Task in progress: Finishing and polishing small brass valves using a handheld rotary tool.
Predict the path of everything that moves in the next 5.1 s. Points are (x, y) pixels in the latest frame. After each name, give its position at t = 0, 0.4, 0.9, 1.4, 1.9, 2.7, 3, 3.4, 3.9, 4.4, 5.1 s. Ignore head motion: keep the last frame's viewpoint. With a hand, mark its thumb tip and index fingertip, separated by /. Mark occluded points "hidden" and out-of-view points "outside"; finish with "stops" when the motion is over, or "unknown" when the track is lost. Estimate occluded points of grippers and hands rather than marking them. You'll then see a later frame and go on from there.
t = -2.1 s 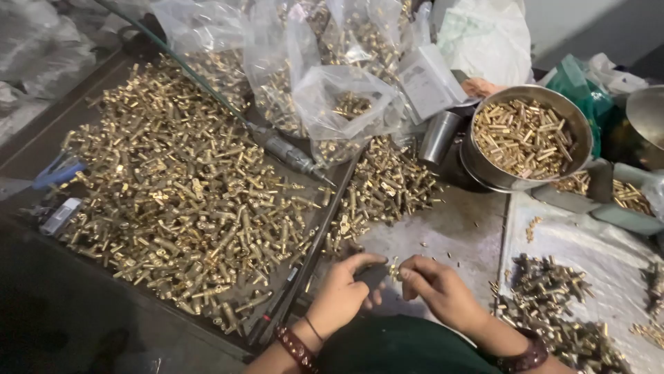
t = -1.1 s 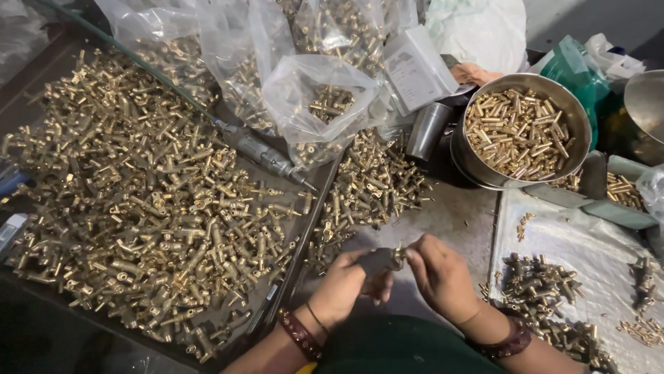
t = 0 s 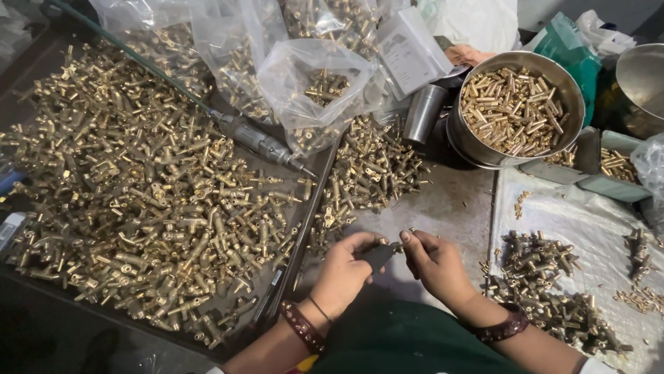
handful of brass valves: (392, 248) (341, 243) (327, 280) (369, 262) (398, 247) (391, 254) (385, 250) (308, 260) (329, 292) (362, 276) (357, 276)
left hand: (376, 261)/(387, 243) (329, 234)/(337, 230) (322, 260)/(334, 245) (353, 261)/(362, 242) (382, 263)/(395, 230) (372, 258)/(385, 253) (375, 259)/(382, 243) (293, 232)/(306, 237) (326, 266)/(337, 249) (360, 285)/(372, 262) (357, 258)/(370, 267)
right hand: (404, 236)/(409, 260) (381, 239)/(381, 246) (355, 255)/(357, 230) (381, 269)/(376, 242) (416, 235)/(413, 259) (401, 253)/(407, 256) (402, 242)/(406, 268) (340, 261)/(348, 246) (354, 236)/(349, 226) (379, 255)/(383, 259) (383, 248)/(393, 267)

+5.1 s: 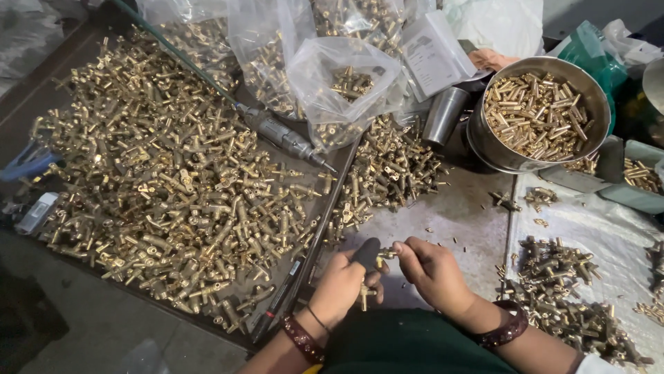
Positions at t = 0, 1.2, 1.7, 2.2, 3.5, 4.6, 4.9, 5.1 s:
handful of brass valves: (371, 275) (347, 274) (364, 272) (371, 275) (375, 269) (342, 242) (324, 240) (333, 252)
left hand: (372, 257)/(385, 267) (338, 246)/(352, 248) (371, 260)/(379, 241) (370, 264)/(382, 246) (371, 262)/(380, 240) (314, 220)/(351, 217) (297, 213)/(326, 212) (316, 223)/(334, 226)
right hand: (399, 248)/(408, 268) (357, 212)/(358, 215) (396, 241)/(402, 264) (394, 240)/(393, 266) (402, 233)/(402, 258) (397, 239)/(398, 239) (373, 254)/(363, 238) (374, 254)/(364, 242)

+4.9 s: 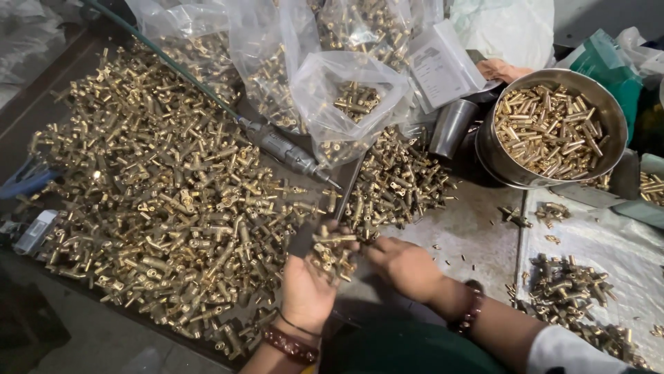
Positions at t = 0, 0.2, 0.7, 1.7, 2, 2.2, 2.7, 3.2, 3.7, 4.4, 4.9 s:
handful of brass valves: (332, 255) (341, 266) (365, 281) (368, 284) (369, 275) (372, 278) (369, 285) (349, 163) (340, 81) hidden hidden
left hand: (305, 227)/(334, 226) (324, 236)/(341, 239) (365, 251)/(381, 249) (368, 259)/(377, 253) (353, 254)/(368, 256) (355, 252)/(370, 257) (351, 242)/(385, 251) (320, 134)/(342, 128) (316, 62)/(339, 61) (275, 169)/(272, 139) (219, 92)/(202, 93)
right hand: (380, 267)/(370, 250) (381, 267)/(371, 254) (407, 259)/(400, 246) (398, 250)/(395, 263) (376, 279)/(373, 246) (385, 271)/(379, 247) (415, 246)/(411, 227) (435, 257)/(424, 251) (431, 268)/(424, 262) (455, 254)/(453, 246) (451, 277)/(450, 269)

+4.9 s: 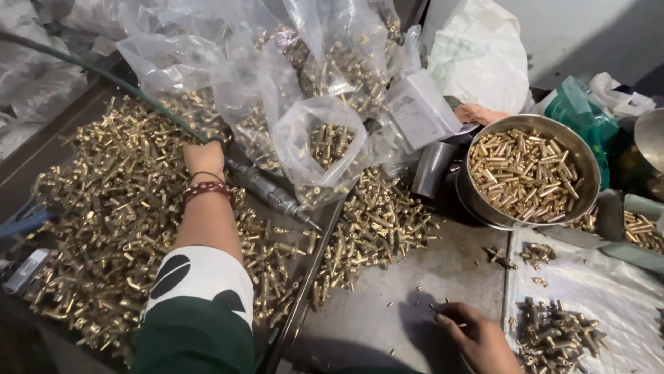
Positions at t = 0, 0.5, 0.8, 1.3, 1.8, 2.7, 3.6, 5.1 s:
grey rotary tool with hose: (270, 193) (263, 184) (315, 224) (517, 350) outside outside outside outside
single brass valve: (499, 258) (499, 258) (499, 258) (489, 258) (480, 259) (442, 289) (459, 309) (469, 317)
left hand: (213, 143)/(199, 143) (203, 104)/(204, 86) (361, 114)/(396, 65) (656, 316)/outside (460, 257)/(470, 254) (451, 267)/(461, 279) (457, 277)/(477, 294) (469, 282)/(488, 304)
right hand: (441, 321)/(441, 311) (430, 315)/(431, 305) (380, 281)/(387, 223) outside/(462, 373) outside outside/(576, 360) outside outside

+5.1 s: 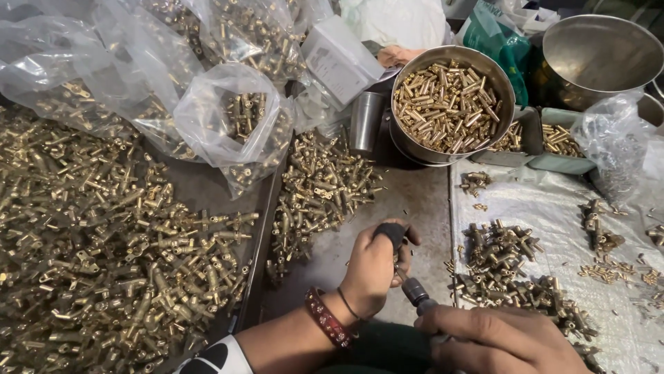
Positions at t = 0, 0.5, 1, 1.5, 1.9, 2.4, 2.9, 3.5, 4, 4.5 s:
grey rotary tool with hose: (431, 312) (432, 320) (430, 319) (440, 319) (504, 297) (488, 291) (485, 321) (472, 324) (463, 327) (467, 312)
single brass valve: (397, 260) (399, 264) (399, 266) (381, 253) (421, 269) (389, 257) (366, 249) (372, 253) (375, 253) (365, 242)
left hand: (395, 226)/(414, 243) (401, 229)/(419, 251) (399, 230)/(419, 253) (383, 221)/(407, 230) (458, 294)/(463, 273) (486, 326)/(477, 256) (366, 225)/(386, 239) (368, 224)/(392, 237) (368, 224)/(390, 234) (360, 228)/(372, 217)
right hand: (453, 362)/(443, 338) (461, 373)/(439, 353) outside/(439, 357) (470, 369)/(455, 346) (447, 301)/(457, 271) outside/(435, 350) (440, 329)/(462, 291) (423, 334)/(444, 295) (417, 330)/(440, 297) (422, 313)/(435, 277)

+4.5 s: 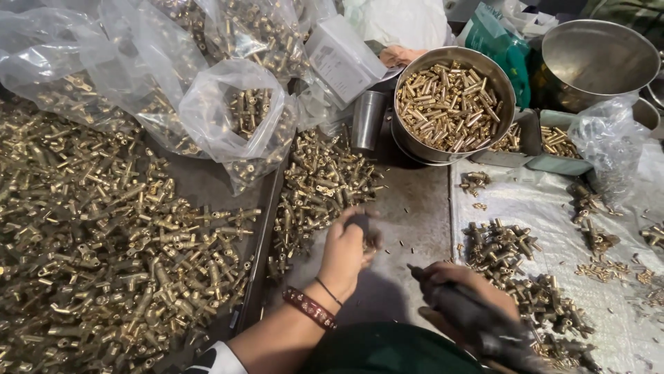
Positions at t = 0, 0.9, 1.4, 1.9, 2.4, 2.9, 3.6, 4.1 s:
grey rotary tool with hose: (472, 312) (426, 321) (426, 321) (426, 321) (426, 321) (426, 321) (421, 323) (429, 318)
single brass valve: (369, 241) (402, 259) (396, 264) (397, 256) (398, 250) (407, 243) hidden hidden
left hand: (364, 227)/(376, 216) (396, 208)/(425, 227) (393, 209)/(432, 227) (389, 204)/(421, 232) (386, 210)/(414, 225) (391, 217)/(415, 215) (431, 342)/(453, 336) (441, 334)/(454, 332)
right hand: (426, 312)/(440, 276) (417, 269)/(415, 255) (460, 249)/(446, 239) (450, 253)/(442, 253) (405, 273)/(414, 252) (414, 250)/(406, 239) (607, 257)/(600, 259) (515, 217)/(524, 193)

